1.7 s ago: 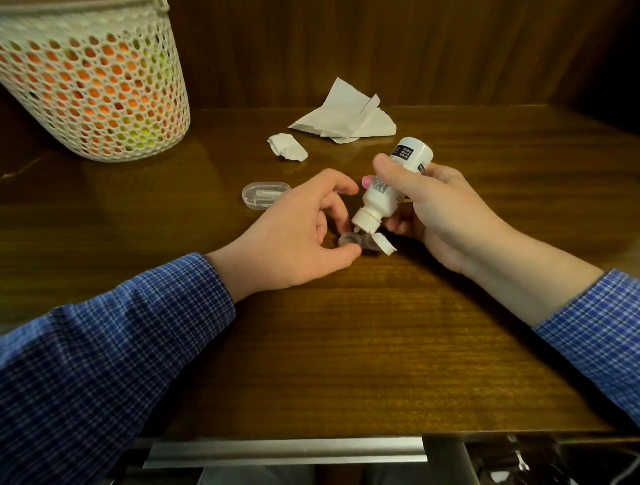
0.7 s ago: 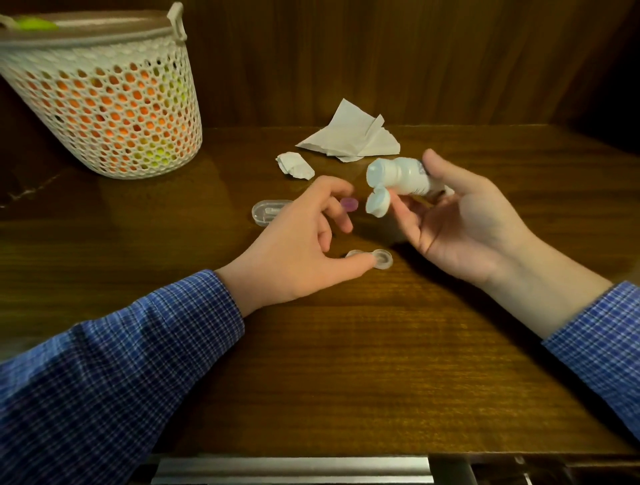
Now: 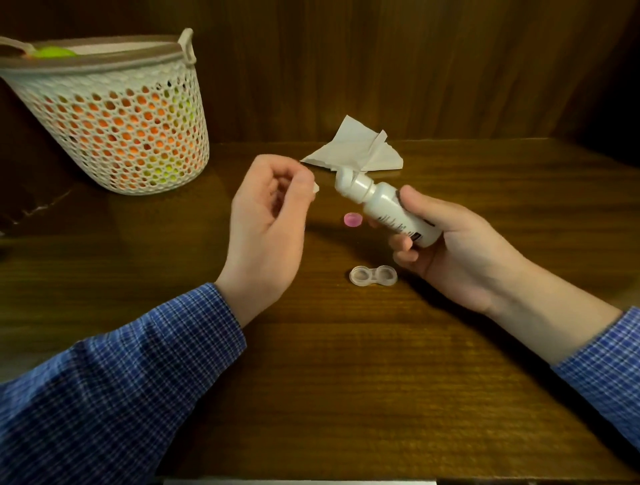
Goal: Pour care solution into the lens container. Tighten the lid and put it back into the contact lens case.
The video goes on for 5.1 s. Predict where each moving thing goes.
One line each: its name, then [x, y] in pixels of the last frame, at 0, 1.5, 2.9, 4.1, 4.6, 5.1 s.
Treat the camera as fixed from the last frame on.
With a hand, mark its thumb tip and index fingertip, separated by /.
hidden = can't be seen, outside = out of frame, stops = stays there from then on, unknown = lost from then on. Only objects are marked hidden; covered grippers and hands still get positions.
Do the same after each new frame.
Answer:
white care solution bottle: [391, 209] [388, 205] [525, 166] [516, 173] stops
pink round screw lid: [378, 215] [378, 215] [378, 215] [379, 219] [406, 216] [392, 251]
left hand: [306, 173]/[313, 170] [359, 216]/[353, 161] [433, 138]/[447, 103] [371, 293]/[376, 230] [372, 290]/[377, 228] [371, 286]/[372, 232]
right hand: [400, 193]/[368, 200] [385, 210]/[374, 194] [505, 182]/[556, 143] [367, 219]/[369, 212] [401, 220]/[400, 212] [390, 260]/[396, 251]

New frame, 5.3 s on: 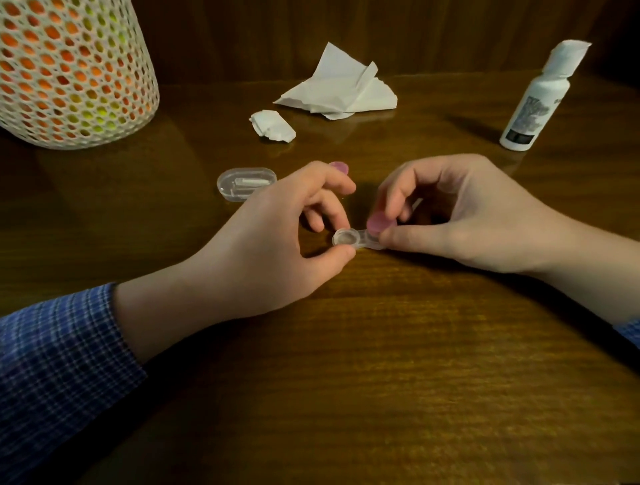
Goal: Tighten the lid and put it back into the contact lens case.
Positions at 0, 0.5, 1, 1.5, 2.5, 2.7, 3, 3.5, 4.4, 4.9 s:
pink round screw lid: [379, 225] [376, 233] [377, 234] [376, 235] [371, 237] stops
left hand: [359, 250]/[360, 183] [360, 250]/[359, 187] [358, 248]/[360, 188] [358, 247]/[359, 189] [356, 249]/[356, 188] [356, 249]/[356, 187] [355, 249]/[355, 188] [356, 249]/[356, 189] [354, 248]/[351, 198] [354, 250]/[350, 201]
right hand: [378, 242]/[381, 223] [378, 248]/[375, 230] [364, 253]/[370, 228] [376, 251]/[364, 231] [369, 258]/[364, 235] [376, 255]/[363, 239] [367, 257]/[364, 241] [373, 253]/[363, 242] [373, 253]/[367, 243] [374, 256]/[370, 243]

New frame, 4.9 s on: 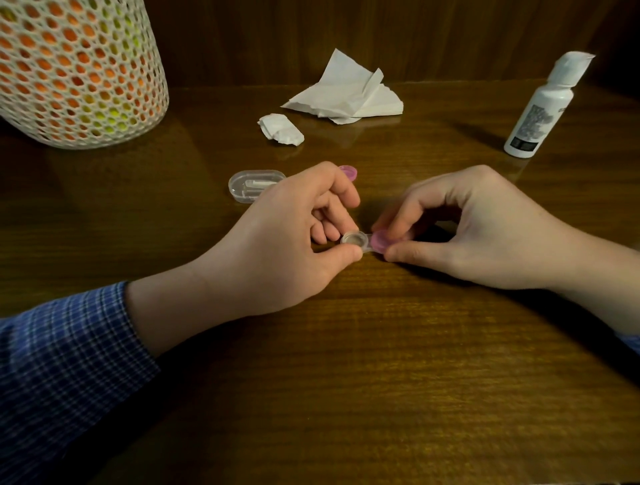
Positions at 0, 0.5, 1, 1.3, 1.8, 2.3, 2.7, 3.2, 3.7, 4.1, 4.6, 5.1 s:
clear two-well lens container: [369, 242] [369, 241] [368, 242] [368, 243] [369, 240] [369, 239] [364, 243] [363, 247] [361, 246] [354, 249] stops
pink round screw lid: [384, 241] [384, 239] [384, 240] [384, 242] [384, 237] [379, 229] [361, 228] [348, 247] [345, 247] [338, 249] stops
pink round screw lid: [347, 173] [347, 173] [347, 173] [347, 173] [347, 173] [347, 173] [347, 173] [347, 173] [347, 173] [344, 171] [384, 178] [374, 226]
left hand: [365, 252]/[361, 204] [364, 252]/[360, 204] [363, 253]/[359, 204] [361, 252]/[358, 208] [365, 252]/[364, 191] [356, 267]/[362, 182] [351, 261]/[364, 182] [354, 252]/[357, 228] [357, 257]/[362, 247] [348, 256]/[355, 248] stops
right hand: [386, 257]/[382, 245] [382, 252]/[373, 232] [380, 257]/[368, 215] [373, 257]/[372, 222] [375, 250]/[366, 208] [381, 241]/[371, 188] [378, 253]/[366, 204] [357, 260]/[347, 202] [380, 171]/[379, 142] [329, 177]/[324, 157] [377, 189]/[367, 181] [379, 237]/[383, 228]

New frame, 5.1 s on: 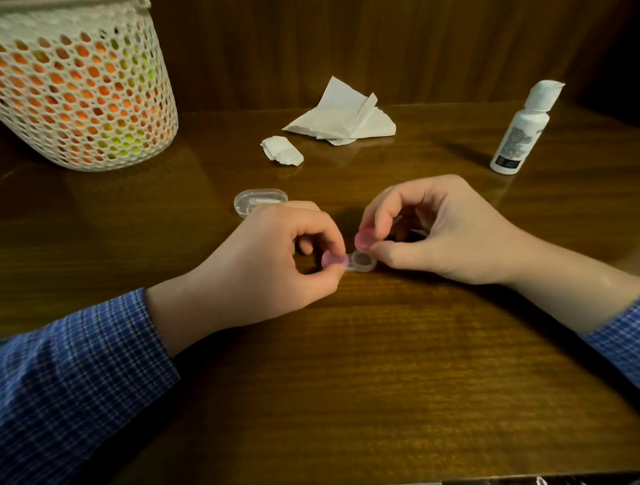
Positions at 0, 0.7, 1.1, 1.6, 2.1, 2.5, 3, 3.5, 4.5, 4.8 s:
pink round screw lid: [366, 240] [363, 258] [363, 259] [363, 260] [363, 260] [363, 260] [363, 261] [361, 263] [362, 262] [357, 260]
right hand: [372, 249]/[376, 241] [366, 272]/[363, 258] [365, 276]/[361, 261] [368, 272]/[356, 259] [370, 271]/[357, 260] [364, 274]/[359, 264] [367, 270]/[361, 268] [364, 274]/[362, 270] [365, 274]/[358, 265] [355, 274]/[354, 264]

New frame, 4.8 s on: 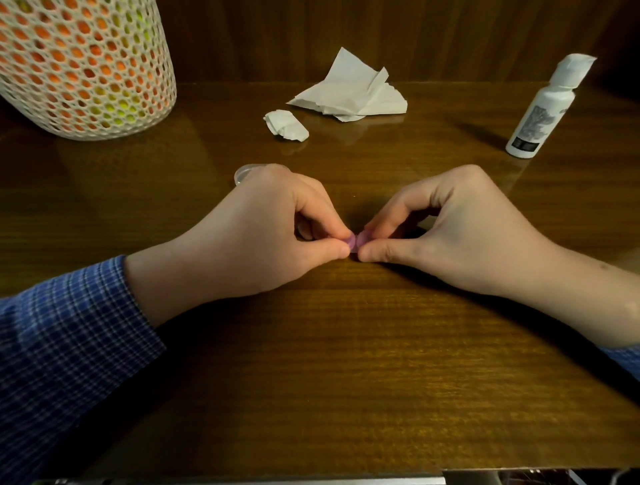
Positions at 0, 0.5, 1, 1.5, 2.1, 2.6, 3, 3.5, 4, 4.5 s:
clear oval hinged case: [249, 172] [249, 172] [249, 172] [249, 172] [249, 174] [256, 173] [255, 179] [256, 180] [268, 195] [273, 194]
left hand: [354, 245]/[362, 238] [353, 245]/[361, 239] [354, 243]/[358, 236] [355, 256]/[357, 242] [250, 200]/[257, 146] [264, 187]/[256, 138] [262, 194]/[250, 157] [263, 197]/[255, 162] [261, 211]/[256, 151] [272, 215]/[258, 141]
right hand: [363, 255]/[361, 244] [360, 253]/[357, 251] [356, 251]/[355, 253] [354, 246]/[357, 245] [260, 193]/[258, 179] [253, 187]/[248, 176] [251, 190]/[253, 187] [253, 188]/[250, 185] [290, 144]/[280, 155] [348, 213]/[349, 188]

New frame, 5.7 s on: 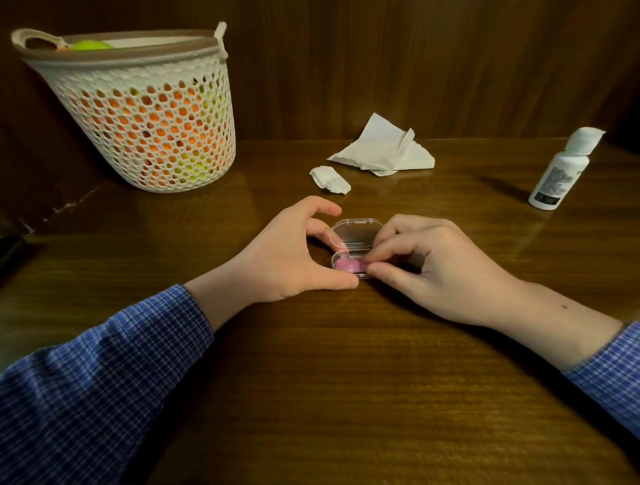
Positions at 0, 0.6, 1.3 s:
left hand: [355, 282]/[343, 209] [356, 274]/[356, 246] [351, 250]/[360, 249]
right hand: [369, 268]/[354, 264] [378, 250]/[362, 241] [370, 261]/[356, 254]

